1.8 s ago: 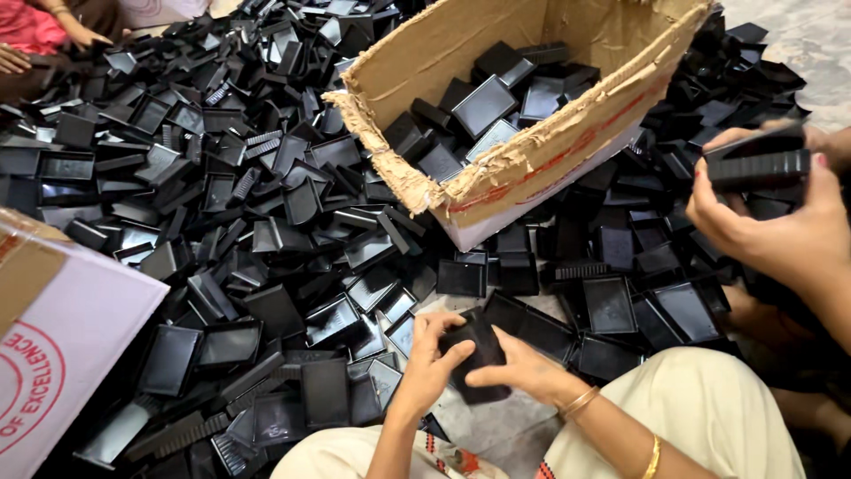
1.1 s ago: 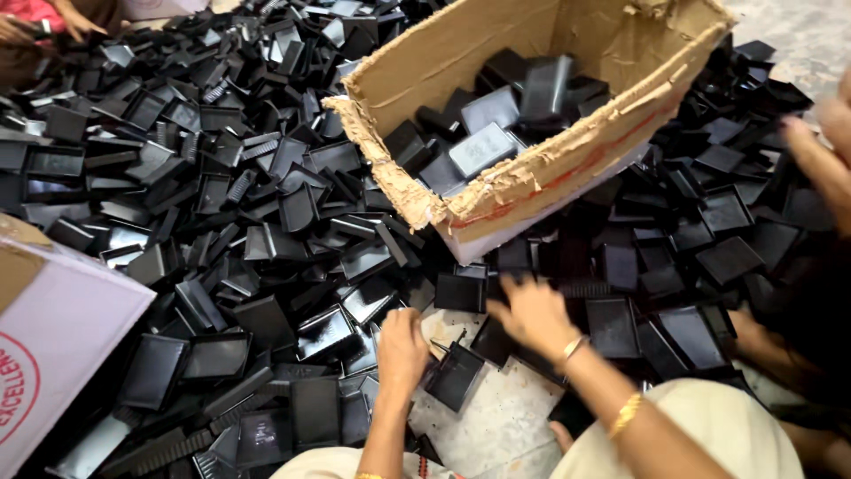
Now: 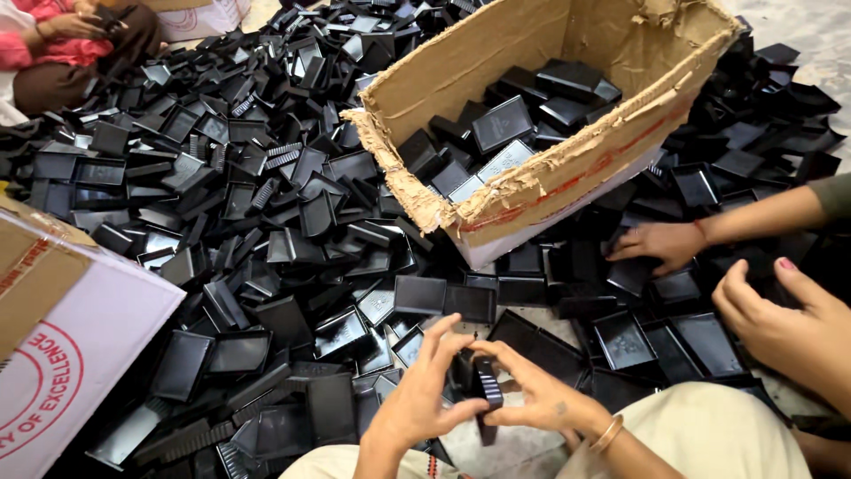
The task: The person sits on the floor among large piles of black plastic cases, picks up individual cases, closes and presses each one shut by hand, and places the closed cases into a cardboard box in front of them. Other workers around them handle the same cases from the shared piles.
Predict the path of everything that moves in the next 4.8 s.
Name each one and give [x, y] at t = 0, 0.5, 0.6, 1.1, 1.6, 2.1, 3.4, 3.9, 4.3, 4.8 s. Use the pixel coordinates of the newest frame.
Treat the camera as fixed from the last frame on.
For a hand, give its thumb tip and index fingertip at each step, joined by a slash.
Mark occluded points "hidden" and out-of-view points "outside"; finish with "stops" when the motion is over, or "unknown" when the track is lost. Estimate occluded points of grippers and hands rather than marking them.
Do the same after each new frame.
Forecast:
black plastic case: [476, 379] [475, 354] [473, 346] [480, 356] [488, 345] [525, 455] stops
black plastic case: hidden hidden hidden hidden hidden [511, 339] [459, 335] [464, 332] [469, 328] [479, 383]
left hand: [485, 409]/[468, 336] [474, 385]/[462, 335] [471, 387]/[461, 334] [477, 394]/[478, 347] [462, 372]/[458, 342] [508, 468]/[519, 424] [450, 362]/[431, 334] [458, 367]/[449, 341] [470, 365]/[447, 326] [468, 387]/[455, 375]
right hand: [490, 421]/[474, 347] [500, 392]/[497, 304] [501, 383]/[506, 294] [498, 393]/[497, 305] [508, 350]/[503, 324] [529, 371]/[502, 349] [483, 367]/[480, 296] [484, 368]/[477, 293] [491, 338]/[482, 291] [516, 358]/[507, 332]

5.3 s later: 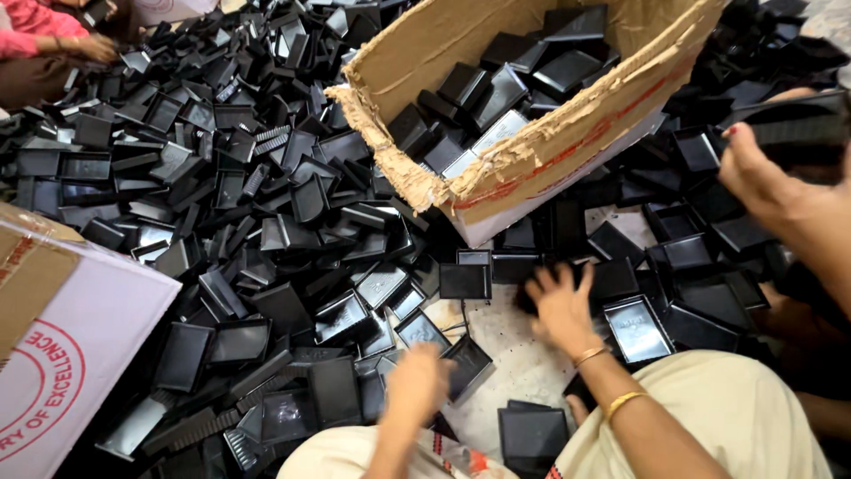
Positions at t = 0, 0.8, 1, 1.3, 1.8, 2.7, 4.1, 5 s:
black plastic case: [545, 290] [538, 274] [529, 281] [536, 281] [516, 307] [476, 336] [529, 437] [529, 437]
black plastic case: hidden hidden hidden hidden hidden hidden [511, 307] [462, 344]
left hand: [451, 368]/[436, 363] [428, 387]/[430, 372] [452, 409]/[451, 407] [389, 332]/[389, 318] [406, 343]/[401, 336] [490, 370]/[469, 323] [425, 368]/[423, 361] [467, 356]/[454, 336]
right hand: [533, 323]/[529, 280] [533, 297]/[555, 255] [527, 303]/[544, 263] [532, 299]/[551, 260] [514, 329]/[527, 270] [489, 363]/[475, 291] [486, 340]/[505, 308] [480, 364]/[476, 307]

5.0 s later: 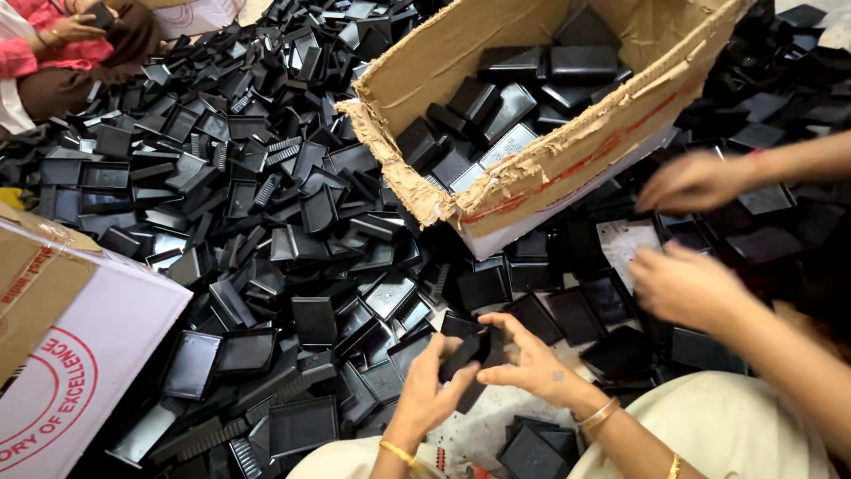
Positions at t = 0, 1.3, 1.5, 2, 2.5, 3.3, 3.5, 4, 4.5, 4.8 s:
black plastic case: [468, 359] [490, 388] [523, 447] [540, 478] [492, 262] hidden hidden hidden hidden hidden
black plastic case: hidden hidden hidden hidden hidden [494, 342] [520, 350] [493, 349] [491, 356] [502, 348]
left hand: [473, 371]/[460, 351] [467, 391]/[469, 377] [506, 435]/[494, 420] [519, 454]/[512, 417] [393, 345]/[396, 336] [429, 367]/[416, 346] [456, 381]/[445, 332] [500, 400]/[486, 343] [492, 399]/[484, 345] [504, 404]/[488, 343]
right hand: [486, 380]/[482, 321] [527, 396]/[515, 357] [545, 463]/[516, 380] outside/[519, 418] [504, 317]/[508, 227] [501, 367]/[495, 336] [517, 380]/[507, 314] [512, 392]/[511, 313] [514, 391]/[516, 306] [527, 358]/[532, 292]

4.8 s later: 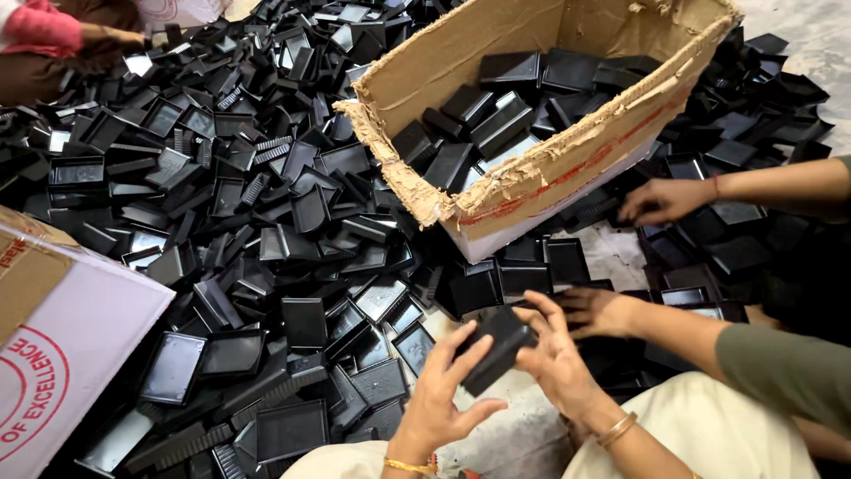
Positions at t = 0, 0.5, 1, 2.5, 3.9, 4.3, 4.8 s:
black plastic case: [496, 350] [496, 348] [511, 442] [511, 442] hidden hidden hidden
black plastic case: hidden hidden [523, 327] [485, 327] [511, 443] stops
black plastic case: hidden hidden hidden hidden [548, 300] [457, 353] [454, 372]
left hand: [498, 405]/[483, 345] [462, 387]/[463, 357] [351, 310]/[318, 291] [476, 362]/[460, 324] [350, 316]/[341, 310] [460, 365]/[419, 323] [451, 367]/[398, 337]
right hand: [519, 361]/[523, 296] [527, 360]/[521, 320] [521, 359]/[520, 340] [507, 317]/[504, 290] [525, 284]/[529, 284] [465, 361]/[455, 338] [466, 387]/[466, 315]

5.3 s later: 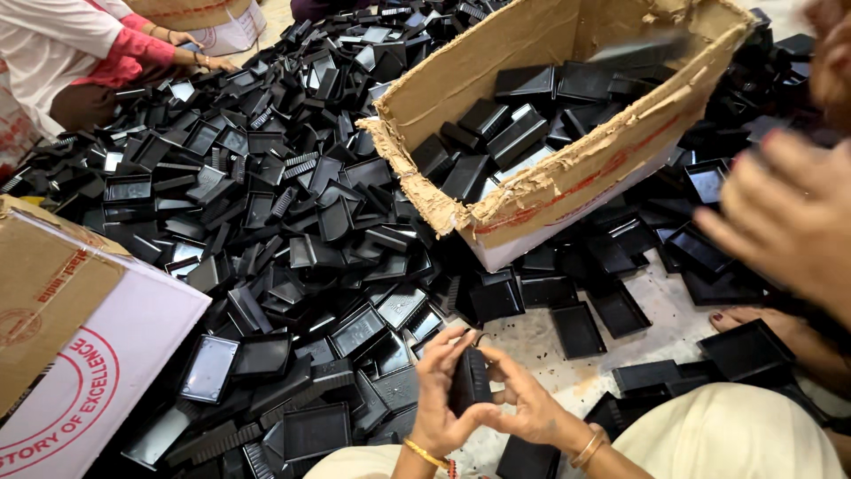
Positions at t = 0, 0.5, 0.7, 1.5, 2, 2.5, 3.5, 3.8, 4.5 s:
black plastic case: [469, 382] [494, 361] [515, 401] [528, 446] [528, 446] [528, 446] [528, 446] hidden hidden
black plastic case: hidden hidden hidden [551, 329] [486, 409] [484, 371] [497, 372] [540, 441] [526, 454]
left hand: [499, 410]/[450, 340] [477, 397]/[471, 366] [498, 447]/[500, 411] [295, 350]/[251, 321] [486, 408]/[470, 354] [501, 406]/[459, 329] [477, 403]/[466, 373] outside/[531, 450] [513, 457]/[521, 432]
right hand: [482, 414]/[477, 344] [521, 365]/[512, 340] [559, 350]/[549, 311] [565, 356]/[567, 302] [515, 414]/[484, 354] [504, 392]/[495, 326] [529, 375]/[522, 351] [555, 406]/[531, 360] [530, 465]/[515, 412]

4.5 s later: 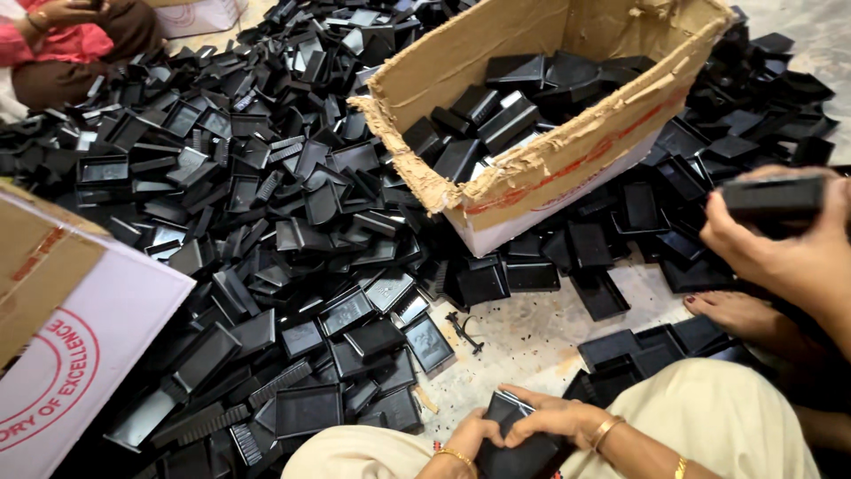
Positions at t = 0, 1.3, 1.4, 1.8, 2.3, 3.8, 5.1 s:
black plastic case: hidden [446, 339] [470, 349] [477, 350] [486, 341] [481, 409] [481, 409]
black plastic case: hidden hidden hidden hidden hidden [512, 354] [484, 333]
left hand: [500, 436]/[507, 413] [423, 353]/[405, 330] [452, 379]/[439, 346] [465, 389]/[460, 347] [463, 385]/[457, 342] [370, 250]/[363, 234] [459, 367]/[456, 327]
right hand: [516, 442]/[502, 393] [477, 367]/[474, 322] [492, 377]/[491, 307] [497, 385]/[499, 310] [508, 336]/[503, 319] [513, 370]/[504, 304] [505, 344]/[502, 296]

